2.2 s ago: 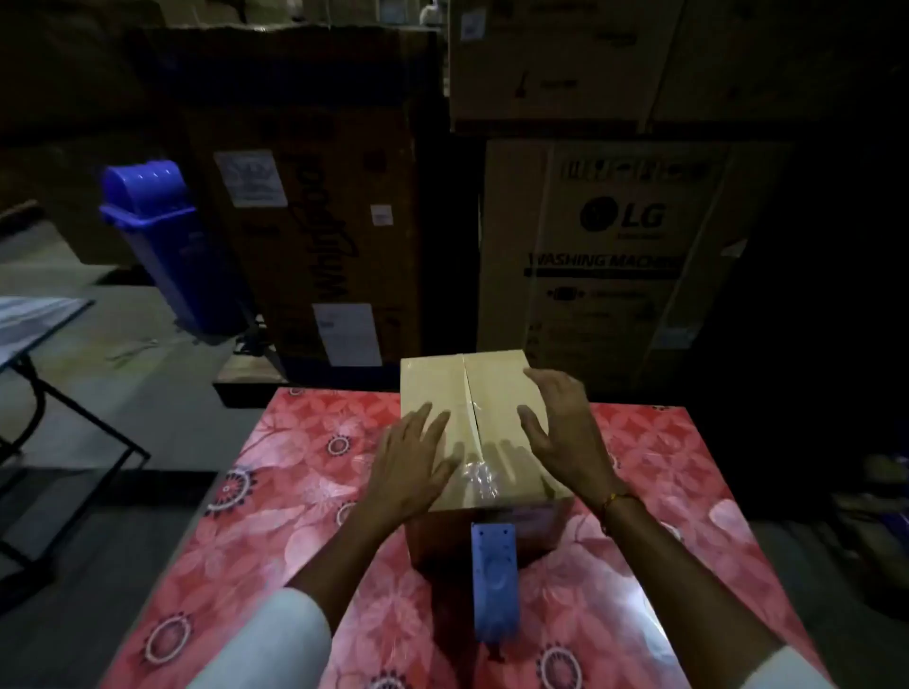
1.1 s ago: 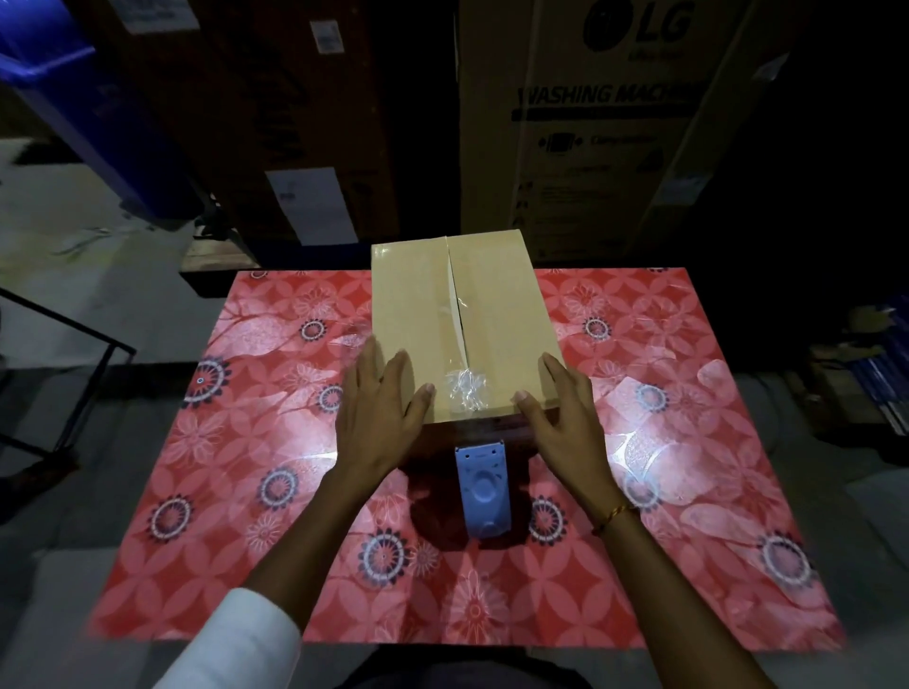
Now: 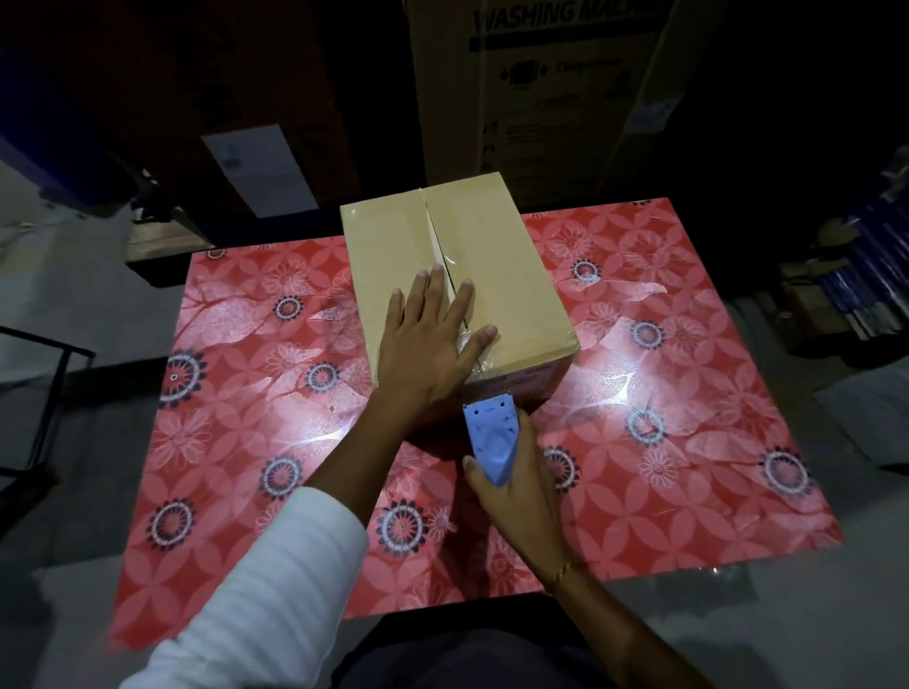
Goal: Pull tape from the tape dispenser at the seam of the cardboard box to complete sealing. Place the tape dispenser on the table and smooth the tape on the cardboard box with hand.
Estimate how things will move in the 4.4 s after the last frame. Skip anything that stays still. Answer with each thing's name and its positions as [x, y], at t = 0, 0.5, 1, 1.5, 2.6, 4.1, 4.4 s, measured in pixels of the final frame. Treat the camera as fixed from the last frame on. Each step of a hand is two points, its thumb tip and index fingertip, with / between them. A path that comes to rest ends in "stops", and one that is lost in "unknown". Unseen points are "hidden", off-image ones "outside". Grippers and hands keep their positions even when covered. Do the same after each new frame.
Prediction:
brown cardboard box: [457, 291] [455, 292] [453, 295] [454, 296] [431, 302] stops
blue tape dispenser with clear tape roll: [493, 443] [488, 465] [484, 464] [485, 465] [515, 395] [610, 426] [614, 425]
left hand: [486, 325]/[463, 278] [485, 325]/[463, 278] [486, 326]/[464, 277] [492, 399]/[462, 304] [414, 392]/[414, 312] [559, 432]/[552, 432] [549, 423]/[545, 420]
right hand: [463, 461]/[507, 404] [460, 481]/[515, 432] [461, 464]/[508, 433] [462, 455]/[501, 439] [534, 340]/[506, 341] [627, 391]/[624, 422] [620, 386]/[617, 410]

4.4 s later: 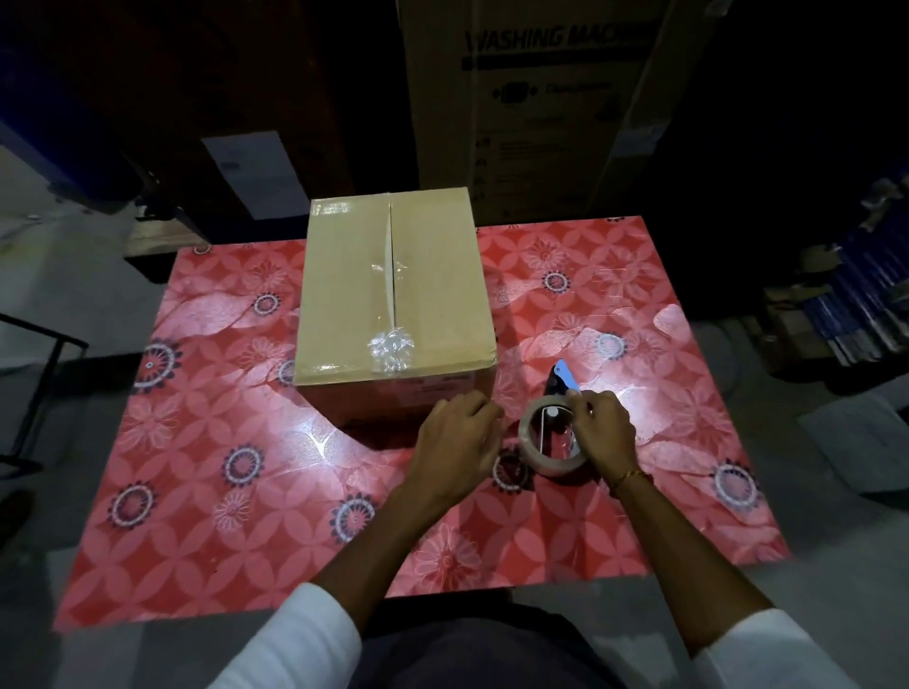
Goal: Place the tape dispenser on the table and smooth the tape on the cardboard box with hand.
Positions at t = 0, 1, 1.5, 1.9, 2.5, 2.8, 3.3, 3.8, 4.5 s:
brown cardboard box: [395, 304] [390, 299] [384, 317] [388, 301] [386, 286] [383, 284] [395, 296] [397, 293] [405, 318]
blue tape dispenser with clear tape roll: [557, 426] [536, 430] stops
left hand: [496, 422]/[494, 419] [353, 357]/[314, 328] [289, 220]/[276, 240] [346, 196]/[326, 224] [338, 184]/[322, 206] [359, 220]/[327, 178] [349, 194]/[337, 212] [367, 241]/[337, 175] [245, 195]/[288, 275]
right hand: [576, 393]/[573, 417] [440, 342]/[443, 314] [387, 216]/[429, 208] [386, 197]/[428, 201] [360, 185]/[426, 183] [381, 185]/[422, 181] [379, 192]/[422, 195] [401, 208]/[416, 183] [479, 175]/[475, 221]

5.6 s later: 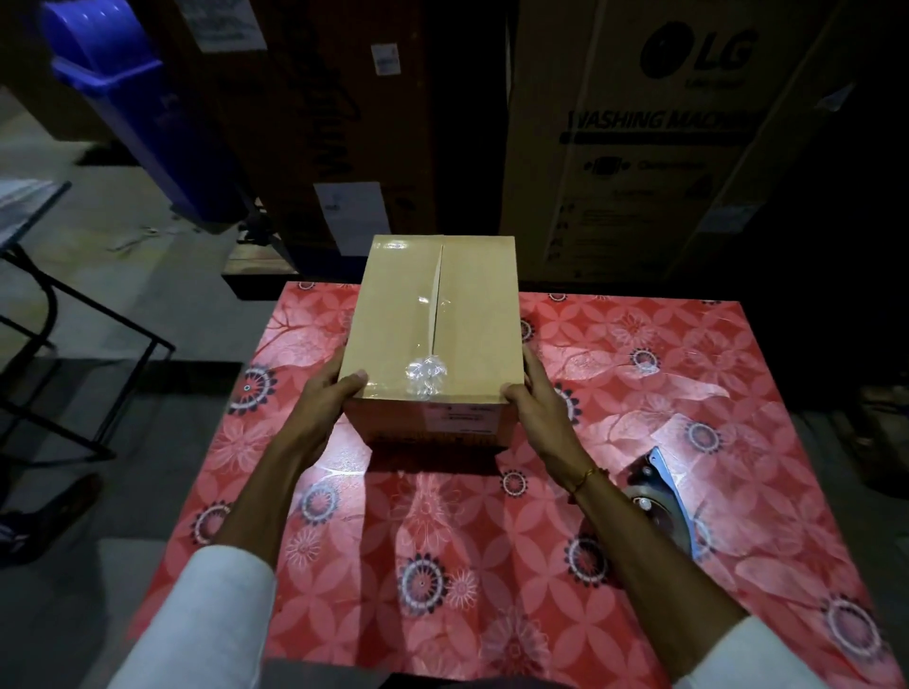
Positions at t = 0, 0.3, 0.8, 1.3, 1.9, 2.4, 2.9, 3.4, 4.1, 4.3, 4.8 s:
blue tape dispenser with clear tape roll: [658, 504] [658, 504] [671, 520] [672, 523] [609, 537] [588, 582] [598, 580] [596, 595] [594, 579] [594, 577] [600, 583]
left hand: [361, 379]/[369, 350] [386, 365]/[387, 312] [614, 499]/[614, 479] [618, 491]/[613, 499] [580, 484]/[591, 496] [573, 524]/[579, 522] [610, 518]/[612, 507] [584, 502]/[586, 508] [564, 487]/[570, 493] [566, 486]/[570, 493] [570, 495]/[579, 498]
right hand: [507, 390]/[517, 340] [533, 392]/[536, 359] [664, 504]/[677, 466] [646, 501]/[646, 490] [602, 506]/[604, 468] [582, 500]/[587, 506] [594, 476]/[598, 487] [585, 473]/[588, 483] [597, 481]/[599, 495] [592, 497]/[593, 502] [591, 497]/[591, 505]

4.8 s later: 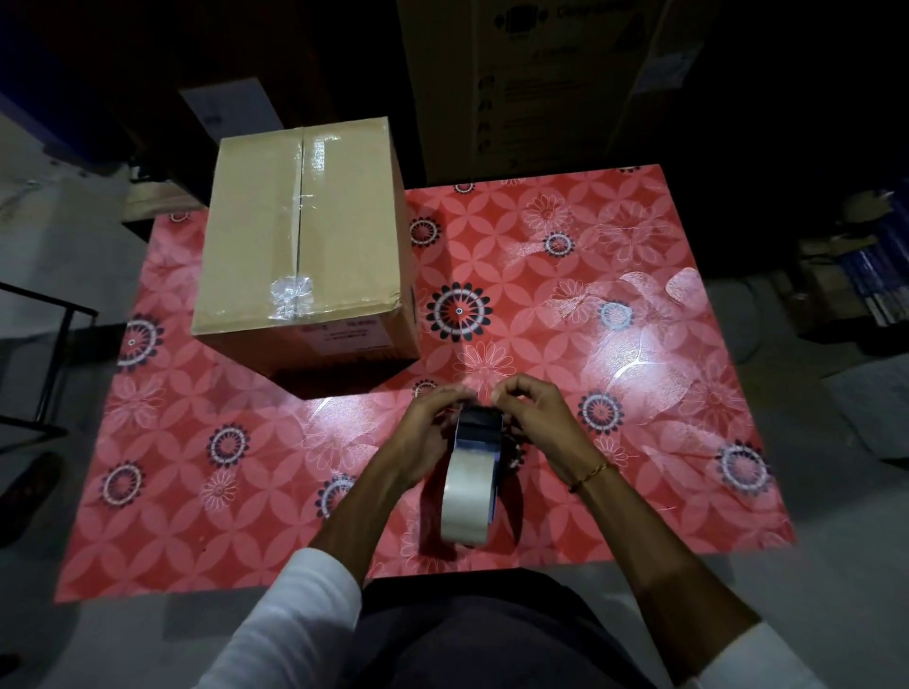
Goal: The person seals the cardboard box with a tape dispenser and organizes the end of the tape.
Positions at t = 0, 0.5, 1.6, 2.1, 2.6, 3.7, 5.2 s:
left hand: [469, 396]/[477, 397] [460, 411]/[459, 409] [464, 417]/[467, 418] [460, 420]/[465, 420] [463, 419]/[469, 420] [452, 407]/[468, 418] [469, 412]/[467, 420]
right hand: [493, 394]/[491, 402] [490, 399]/[489, 404] [492, 421]/[486, 400] [472, 400]/[476, 409] [468, 414]/[475, 419] [479, 406]/[485, 415] [491, 433]/[493, 433]

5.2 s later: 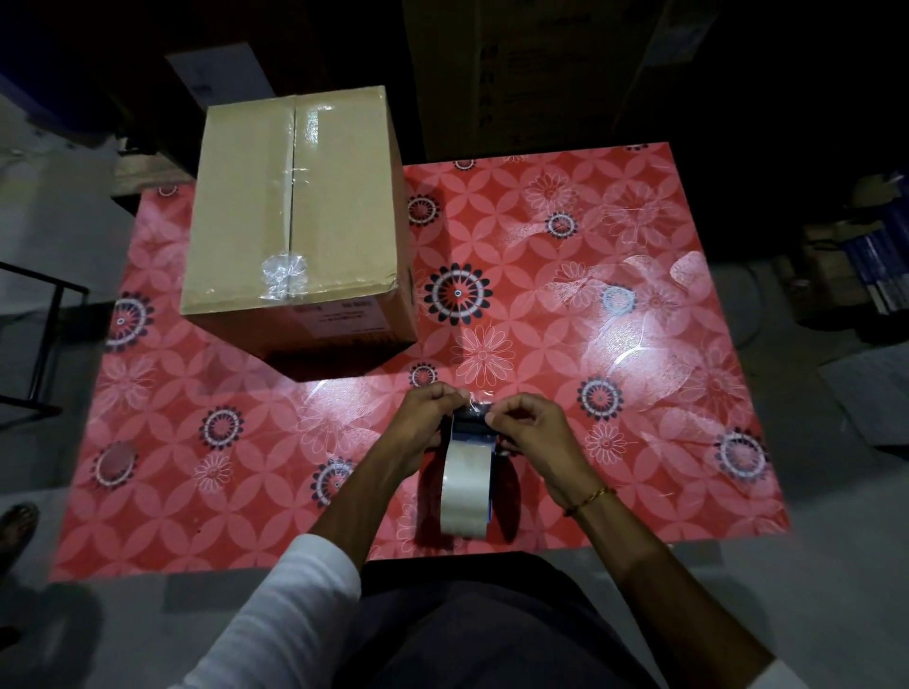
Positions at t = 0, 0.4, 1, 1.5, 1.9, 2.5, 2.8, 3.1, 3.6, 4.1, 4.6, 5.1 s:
blue tape dispenser with clear tape roll: [469, 472] [468, 473] [469, 474] [473, 473] [473, 474] [470, 474] [471, 475] [471, 476] [470, 475] [513, 449] [586, 384] [600, 367]
left hand: [466, 397]/[464, 405] [466, 399]/[465, 405] [466, 395]/[472, 403] [481, 414]/[475, 414] [473, 394]/[480, 404] [476, 400]/[485, 409] [476, 407]/[485, 400] [474, 406]/[487, 404] [479, 413]/[476, 387] [492, 380]/[478, 356] [591, 358]/[591, 340] [582, 348]/[590, 328]
right hand: [488, 418]/[490, 418] [490, 412]/[501, 412] [476, 410]/[478, 412] [484, 387]/[486, 411] [477, 394]/[482, 402] [482, 392]/[483, 404] [486, 395]/[492, 408] [483, 412]/[490, 409] [499, 405]/[495, 401] [525, 387]/[517, 385] [590, 320]/[609, 336] [585, 305]/[618, 315]

